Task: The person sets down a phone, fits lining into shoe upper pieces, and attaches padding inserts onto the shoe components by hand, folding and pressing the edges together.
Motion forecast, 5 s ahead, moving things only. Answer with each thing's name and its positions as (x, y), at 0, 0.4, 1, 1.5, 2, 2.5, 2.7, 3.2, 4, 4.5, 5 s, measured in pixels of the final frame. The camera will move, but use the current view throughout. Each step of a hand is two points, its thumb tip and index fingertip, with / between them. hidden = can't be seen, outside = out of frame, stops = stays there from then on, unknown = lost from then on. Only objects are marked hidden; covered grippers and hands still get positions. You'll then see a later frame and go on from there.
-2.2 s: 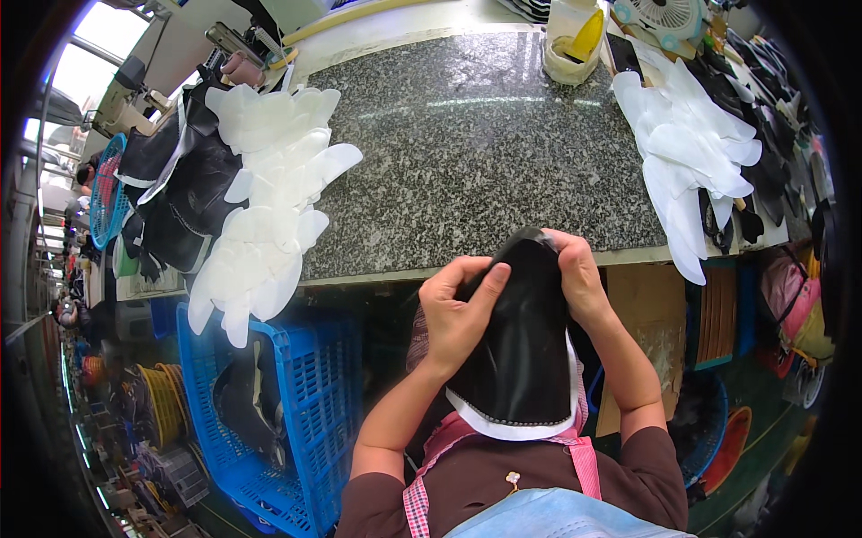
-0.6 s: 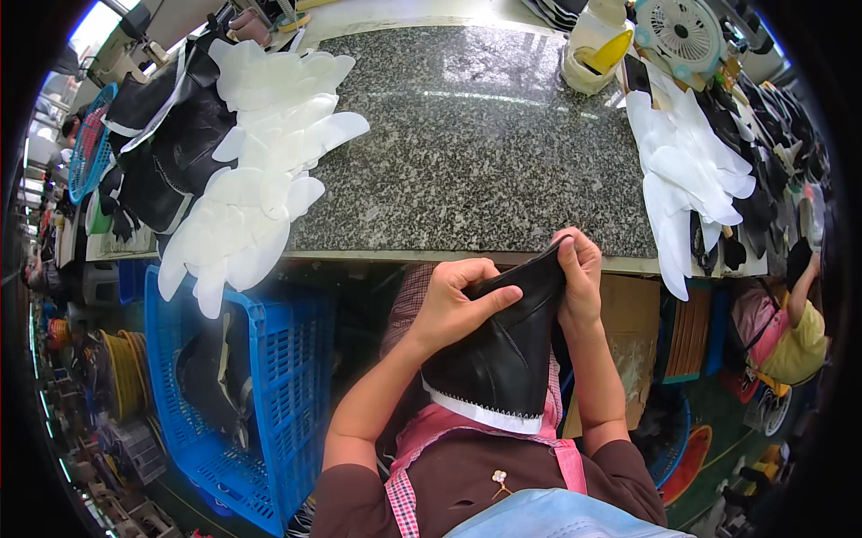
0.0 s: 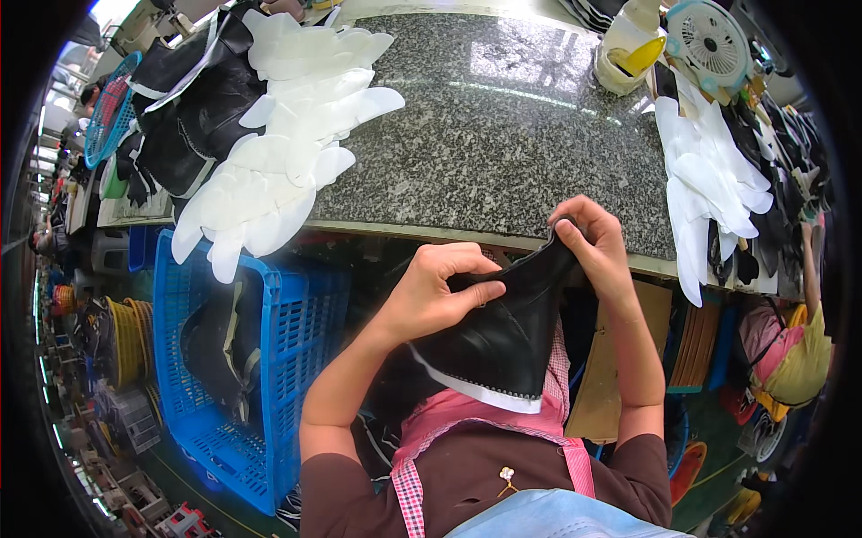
black fur-lined shoe upper with white trim: (498, 336) (487, 359) (543, 340) (516, 348) (367, 423) (379, 488) (377, 468) hidden hidden hidden hidden
black shoe upper with white trim and heel tab: (178, 67) (178, 67) (178, 67) (178, 67) (178, 67) (178, 67) (178, 67) (178, 67) (190, 66) outside (105, 55)
clump of overlapping white inserts: (290, 134) (290, 134) (290, 134) (290, 134) (290, 134) (290, 134) (290, 134) (290, 134) (290, 134) (281, 68) (316, 99)
left hand: (499, 294)/(495, 281) (502, 330)/(492, 305) (467, 374)/(455, 364) (453, 381)/(449, 366) (344, 410)/(338, 415) (361, 493)/(343, 495) (358, 421)/(349, 413) (391, 399)/(400, 401) (161, 56)/(160, 55) unknown
right hand: (558, 219)/(555, 223) (528, 326)/(532, 299) (570, 358)/(597, 356) (546, 380)/(540, 372) (485, 273)/(485, 268) (475, 261)/(474, 261) (482, 267)/(483, 263) (514, 237)/(519, 230) (465, 175)/(472, 172) (467, 132)/(470, 111) (398, 29)/(401, 20)

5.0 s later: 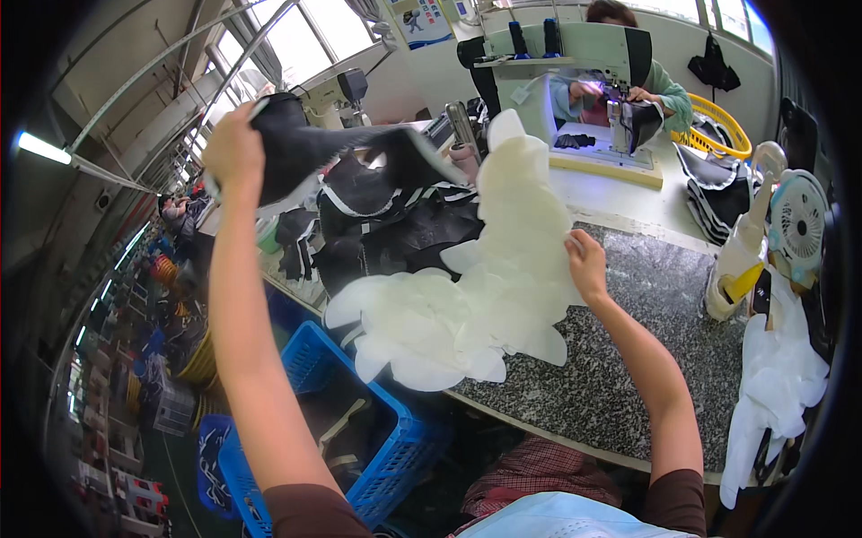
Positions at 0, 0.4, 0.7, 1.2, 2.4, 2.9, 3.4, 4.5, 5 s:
black shoe upper with white trim and heel tab: (317, 151) (381, 140) (611, 256) (626, 371) (622, 391) stops
white half-moon toe insert: hidden hidden hidden hidden (727, 428) (629, 448) (632, 395) (554, 406) (558, 414)
left hand: (247, 125)/(257, 99) (354, 82)/(372, 58) (561, 193)/(562, 165) (660, 417)/(691, 385) (694, 433)/(703, 436) (619, 432)/(625, 428) (548, 426)/(557, 410) (543, 408)/(553, 389) (544, 404)/(557, 377)
right hand: (563, 240)/(567, 230) (540, 261)/(555, 223) (751, 333)/(717, 298) (705, 424)/(707, 407) (748, 434)/(745, 432) (639, 452)/(646, 448) (642, 397)/(643, 403) (560, 406)/(571, 405) (568, 415)/(575, 426)

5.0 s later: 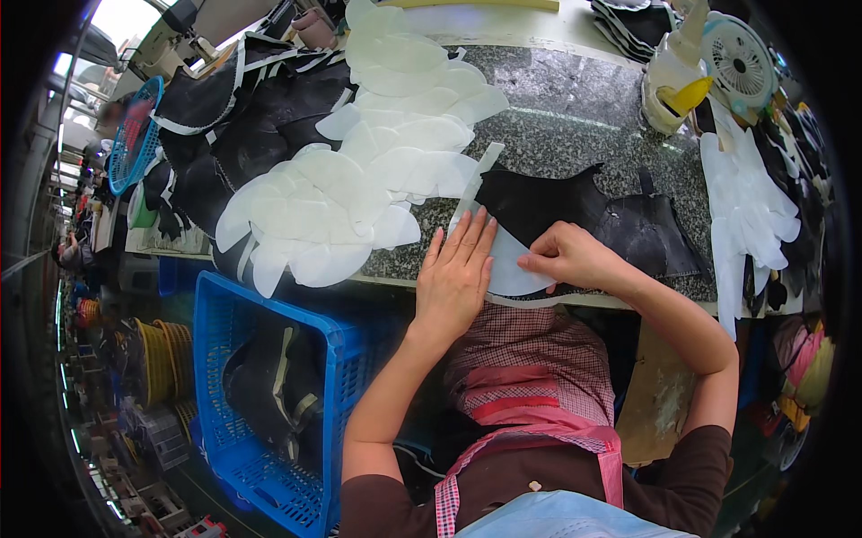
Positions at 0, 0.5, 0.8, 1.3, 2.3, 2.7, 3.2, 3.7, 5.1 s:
white half-moon toe insert: (509, 266) (504, 263) (499, 261) (502, 243) (508, 263) (482, 260) (482, 256) (483, 253) (436, 228)
yellow glue brush: (688, 95) (688, 95) (688, 95) (688, 95) (688, 95) (688, 95) (688, 95) (688, 95) (501, 262)
left hand: (487, 259)/(492, 222) (488, 267)/(485, 217) (503, 297)/(473, 209) (477, 295)/(460, 262) (495, 253)/(498, 212) (509, 243)/(488, 193) unknown
right hand: (521, 265)/(534, 275) (524, 266)/(536, 275) (507, 250)/(523, 260) (516, 240)/(530, 254) (529, 278)/(544, 256) (522, 320)/(510, 291) (612, 206)/(613, 181) (687, 105)/(721, 110) (531, 241)/(523, 243)

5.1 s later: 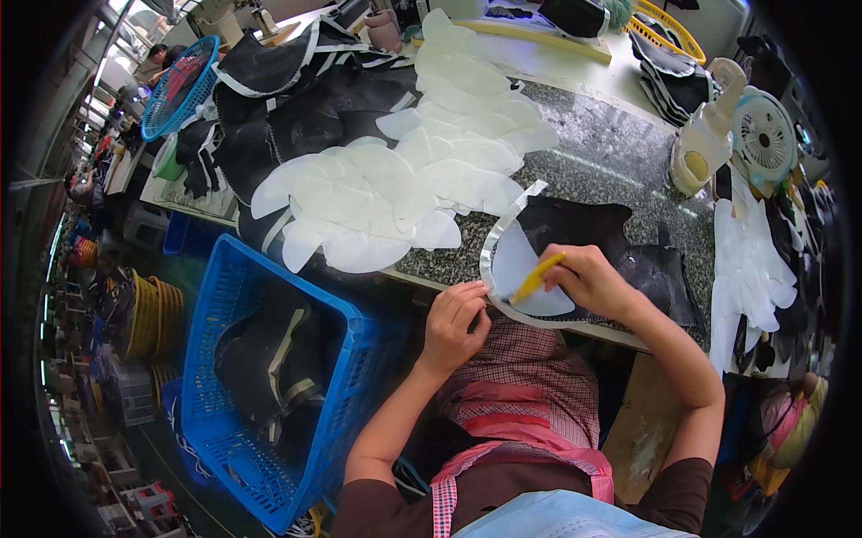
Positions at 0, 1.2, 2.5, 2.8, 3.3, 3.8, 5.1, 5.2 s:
black shoe upper with white trim and heel tab: (593, 249) (592, 239) (560, 232) stops
yellow glue brush: (536, 277) (714, 165) stops
white notched heel insert: hidden hidden (281, 193) (281, 181) (295, 168) (305, 158) (287, 171) (299, 165)
left hand: (482, 309)/(485, 303) (500, 257)/(513, 244) (279, 193)/(267, 191) (265, 181)/(274, 179) (283, 165)/(303, 159) (292, 153)/(317, 151) (273, 160)/(285, 167) (281, 161)/(289, 165)
right hand: (558, 267)/(551, 267) (716, 169)/(721, 188) (375, 228)/(364, 208) (337, 202)/(329, 177) (335, 186)/(305, 161) (334, 175)/(308, 162) (445, 175)/(433, 172) (551, 164)/(552, 156)

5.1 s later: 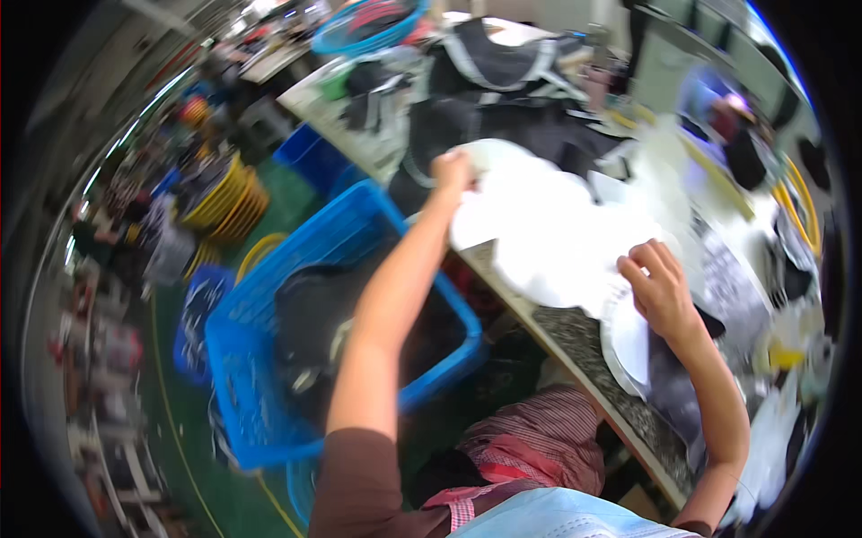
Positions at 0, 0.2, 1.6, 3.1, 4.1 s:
white notched heel insert: (478, 161) (490, 163) (674, 442) (676, 438) (669, 445)
left hand: (473, 143)/(477, 156) (478, 149)/(480, 156) (665, 422)/(681, 409) (658, 432)/(679, 431) (647, 442)/(665, 437)
right hand: (635, 270)/(633, 264) (705, 311)/(711, 307) (680, 462)/(683, 448) (674, 452)/(681, 443) (672, 469)/(681, 448)

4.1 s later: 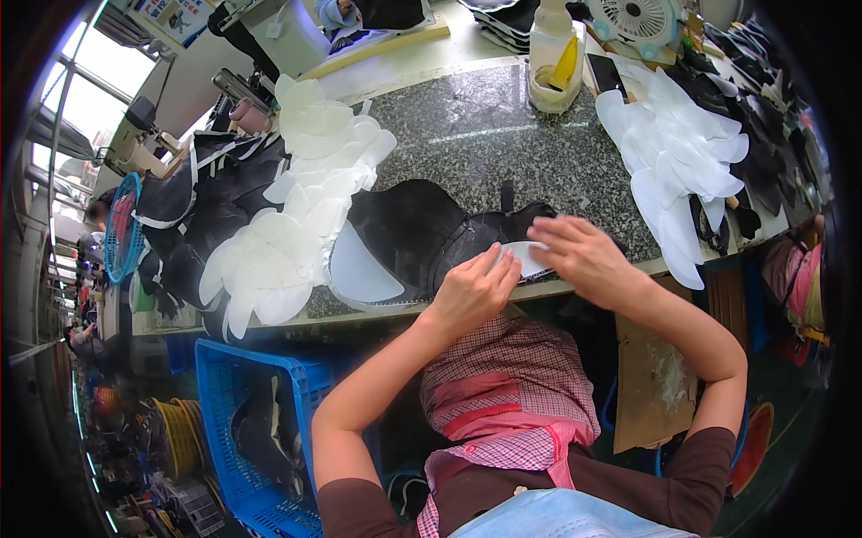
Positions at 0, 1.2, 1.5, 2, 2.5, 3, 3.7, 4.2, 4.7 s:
black shoe upper with white trim and heel tab: (438, 245) (473, 123) (444, 161) (494, 250) (493, 261) (486, 260) (487, 261) stops
left hand: (504, 282)/(513, 259) (486, 204)/(466, 164) (484, 204)/(475, 178) (459, 254)/(423, 211) (459, 253)/(446, 241) (451, 253)/(437, 239) (449, 255)/(432, 237) (448, 253)/(412, 237) (442, 250)/(399, 244)
right hand: (559, 266)/(538, 247) (503, 189)/(504, 158) (486, 181)/(506, 151) (483, 248)/(492, 227) (465, 238)/(470, 231) (450, 231)/(437, 218) (448, 237)/(442, 225) stops

